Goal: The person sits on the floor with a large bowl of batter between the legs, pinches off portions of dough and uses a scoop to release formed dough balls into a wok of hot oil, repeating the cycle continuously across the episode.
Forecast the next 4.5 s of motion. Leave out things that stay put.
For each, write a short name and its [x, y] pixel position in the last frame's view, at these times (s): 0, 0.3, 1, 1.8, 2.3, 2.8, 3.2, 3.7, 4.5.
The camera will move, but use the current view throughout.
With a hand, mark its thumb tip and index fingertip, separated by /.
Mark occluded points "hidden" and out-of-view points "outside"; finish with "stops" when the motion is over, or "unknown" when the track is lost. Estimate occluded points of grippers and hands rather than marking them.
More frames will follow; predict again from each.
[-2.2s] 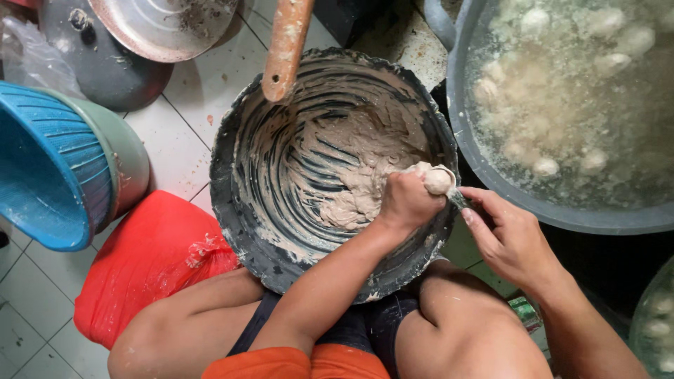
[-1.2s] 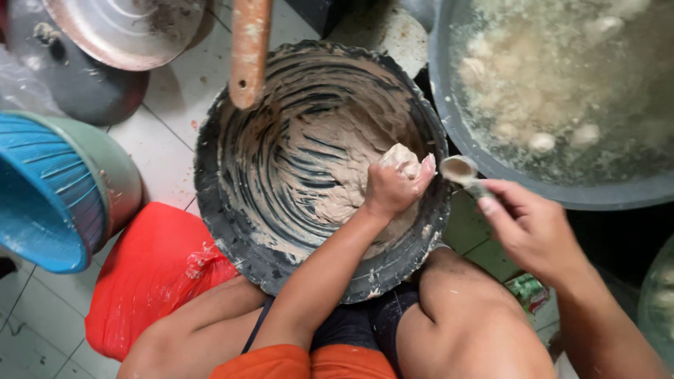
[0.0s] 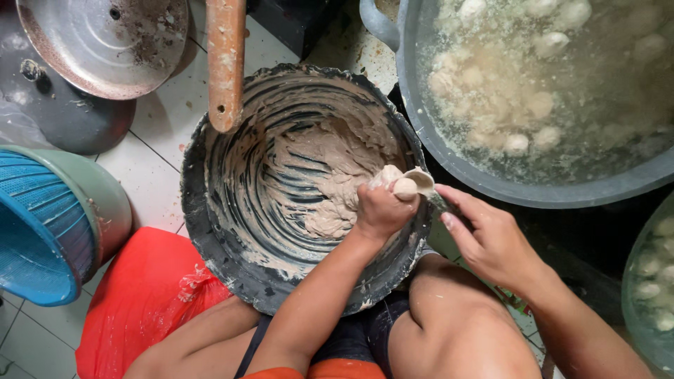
small metal scoop with green handle: [428, 191] [425, 195] [497, 138] [513, 162] [427, 191] [545, 118] [548, 133] [424, 207] [431, 194]
beige batter mass: [339, 179] [339, 179] [339, 179] [345, 188] [336, 184] [365, 188] [350, 191] [340, 188] [340, 188]
dough ball: hidden hidden hidden hidden [414, 184] [534, 104] hidden hidden hidden
left hand: [420, 182]/[407, 186] [413, 187]/[389, 185] [406, 170]/[396, 181] [401, 174]/[388, 180] [426, 183]/[415, 185] [359, 128]/[322, 110] [399, 153]/[393, 171] [419, 187]/[410, 192] [426, 189]/[418, 192]
right hand: [448, 219]/[442, 188] [439, 215]/[427, 193] [499, 169]/[506, 153] [523, 188]/[531, 156] [444, 216]/[436, 186] [539, 153]/[558, 120] [539, 162]/[555, 142] [438, 227]/[427, 200] [451, 223]/[444, 191]

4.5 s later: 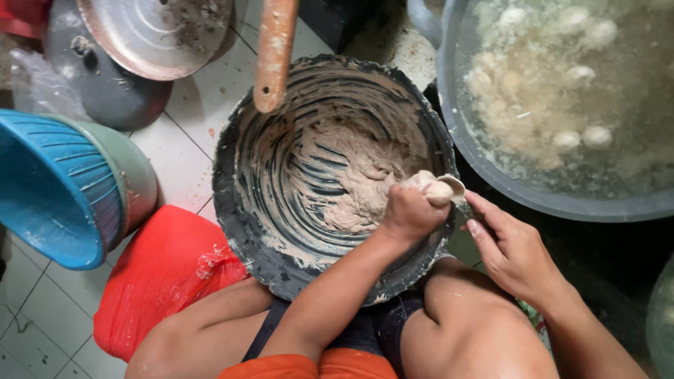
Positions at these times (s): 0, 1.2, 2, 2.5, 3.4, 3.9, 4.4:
small metal scoop with green handle: [456, 196] [460, 189] [568, 162] [450, 200] [552, 166] [446, 204] [514, 177]
beige batter mass: [363, 179] [363, 179] [367, 188] [369, 179] [367, 189] [368, 181] [371, 191]
dough ball: hidden hidden hidden hidden hidden [429, 196] [505, 157]
left hand: [451, 191]/[442, 194] [444, 185]/[428, 183] [426, 186]/[415, 186] [448, 195]/[435, 194] [422, 167]/[419, 182] [444, 197]/[435, 195] [409, 177]/[380, 178]
right hand: [475, 226]/[470, 194] [478, 216]/[472, 188] [574, 181]/[589, 156] [467, 227]/[462, 196] [554, 195]/[560, 172] [464, 229]/[457, 201] [522, 204]/[517, 177]

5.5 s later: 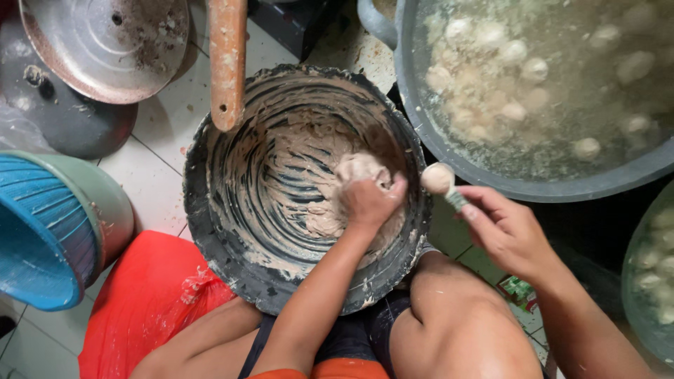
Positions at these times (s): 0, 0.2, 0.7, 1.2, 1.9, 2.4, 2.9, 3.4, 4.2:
small metal scoop with green handle: [451, 193] [503, 160] [423, 201] [498, 130] [428, 190] [518, 162] [454, 186] [426, 208] [428, 196]
beige batter mass: [339, 189] [343, 185] [341, 183] [349, 180] [338, 183] [357, 190] [341, 191] stops
dough ball: [437, 178] [488, 147] hidden hidden hidden hidden hidden hidden hidden
dough ball: hidden hidden [410, 193] [491, 113] hidden hidden hidden hidden hidden
dough ball: hidden hidden hidden hidden [411, 187] [506, 146] hidden hidden hidden
left hand: [397, 177]/[382, 187] [401, 182]/[383, 185] [424, 188]/[412, 188] [391, 199]/[371, 201] [422, 187]/[414, 186] [312, 129]/[279, 125] [416, 178]/[404, 187] [415, 184]/[407, 190] [424, 194]/[411, 195]
right hand: [467, 209]/[456, 191] [518, 183]/[524, 159] [442, 220]/[432, 195] [500, 156]/[508, 127] [448, 214]/[444, 192] [522, 188]/[528, 167] [472, 207]/[468, 192] [444, 226]/[432, 208] [449, 225]/[443, 195]

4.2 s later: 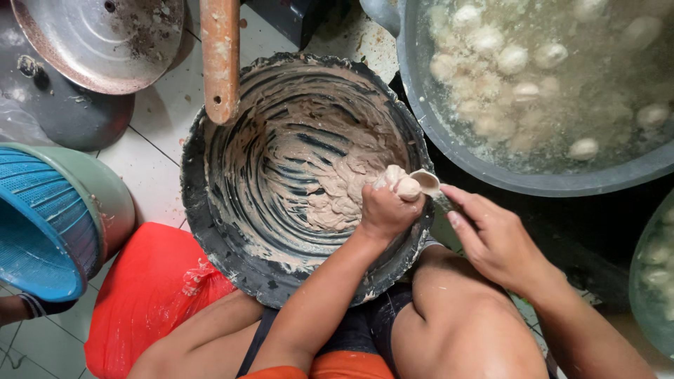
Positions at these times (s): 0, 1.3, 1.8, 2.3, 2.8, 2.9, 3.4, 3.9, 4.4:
small metal scoop with green handle: [432, 188] [435, 182] [499, 168] [438, 187] [471, 172] [522, 145] [528, 140] [426, 189] [469, 105]
beige batter mass: [345, 181] [345, 181] [343, 182] [341, 181] [363, 189] [367, 188] [338, 182] [338, 182] [342, 178]
dough ball: hidden [407, 184] [489, 149] hidden hidden hidden hidden hidden hidden
dough ball: hidden hidden hidden [409, 187] [459, 156] [514, 122] hidden hidden hidden
dough ball: hidden hidden hidden hidden hidden hidden hidden [412, 178] [455, 94]
left hand: [427, 186]/[414, 186] [428, 180]/[414, 182] [404, 173]/[391, 187] [427, 184]/[412, 184] [390, 151]/[368, 132] [382, 147]/[362, 129] [412, 170]/[399, 184] [419, 178]/[408, 175] [406, 172]/[396, 178]
right hand: [453, 217]/[447, 187] [457, 208]/[454, 183] [506, 194]/[508, 162] [459, 216]/[453, 185] [484, 194]/[474, 166] [521, 172]/[527, 141] [536, 167]/[542, 148] [442, 207]/[432, 187] [489, 127]/[493, 103]

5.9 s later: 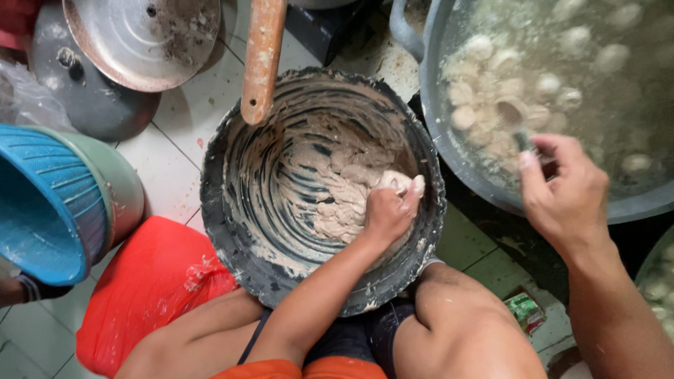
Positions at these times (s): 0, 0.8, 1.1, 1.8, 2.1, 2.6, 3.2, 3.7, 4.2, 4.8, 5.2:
small metal scoop with green handle: [517, 125] [483, 139] [494, 133] [459, 148] [505, 91] [432, 178] [504, 99] [449, 168] [433, 181] [567, 106] [438, 187]
beige batter mass: [350, 192] [355, 188] [348, 189] [359, 193] [352, 186] [348, 189] [367, 188] [346, 190] stops
dough ball: hidden hidden hidden [446, 132] [493, 74] hidden hidden hidden hidden hidden hidden
dough ball: hidden hidden hidden hidden hidden [411, 174] [496, 82] hidden hidden hidden hidden
left hand: [423, 182]/[413, 195] [410, 176]/[394, 181] [417, 173]/[406, 182] [398, 171]/[383, 167] [409, 165]/[402, 178] [426, 173]/[415, 170] [382, 154]/[359, 150] [423, 172]/[410, 178] [412, 174]/[401, 164] [415, 171]/[406, 174] [435, 187]/[424, 182]
right hand: [523, 156]/[530, 139] [493, 165]/[494, 134] [502, 169]/[503, 135] [474, 169]/[464, 140] [522, 117]/[525, 88] [452, 203]/[449, 180] [509, 126]/[514, 104] [473, 186]/[473, 169] [451, 196]/[444, 184] [566, 140]/[578, 128] [455, 211]/[455, 189]

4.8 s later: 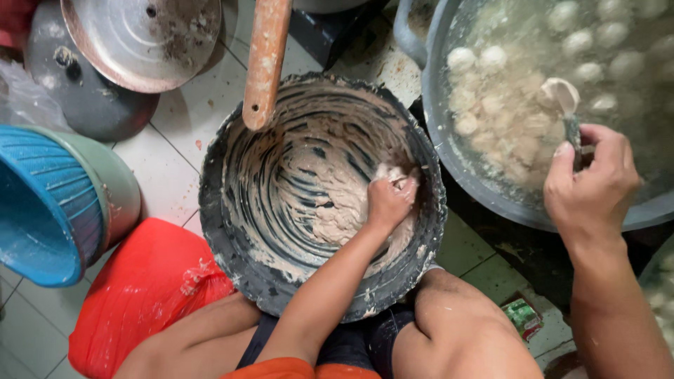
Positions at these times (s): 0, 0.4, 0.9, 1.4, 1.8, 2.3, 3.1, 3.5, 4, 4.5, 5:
small metal scoop with green handle: [568, 114] [438, 193] [494, 151] [548, 122] [433, 199] [512, 160] [444, 190] [560, 113] [440, 191] [445, 188] [522, 122]
dough ball: hidden [415, 191] [485, 132] hidden hidden hidden hidden hidden hidden hidden hidden
dough ball: hidden hidden hidden hidden [418, 191] [500, 145] hidden hidden hidden hidden hidden
dough ball: hidden hidden hidden hidden hidden hidden [433, 178] [551, 94] hidden hidden hidden
dough ball: hidden hidden hidden hidden hidden hidden hidden hidden [411, 190] [433, 175] [510, 100]
left hand: [415, 175]/[406, 178] [435, 192]/[424, 187] [402, 195]/[380, 201] [419, 181]/[407, 187] [430, 194]/[421, 192] [416, 185]/[407, 195] [417, 190]/[388, 195] [398, 176]/[384, 176] [432, 189]/[418, 188] [423, 192]/[409, 185] [384, 172]/[421, 162]
right hand: [566, 148]/[579, 136] [455, 217]/[455, 195] [499, 173]/[506, 153] [549, 151]/[564, 147] [451, 220]/[448, 199] [520, 186]/[528, 155] [460, 214]/[448, 188] [564, 142]/[576, 112] [457, 219]/[454, 188] [464, 207]/[452, 184] [514, 148]/[522, 126]

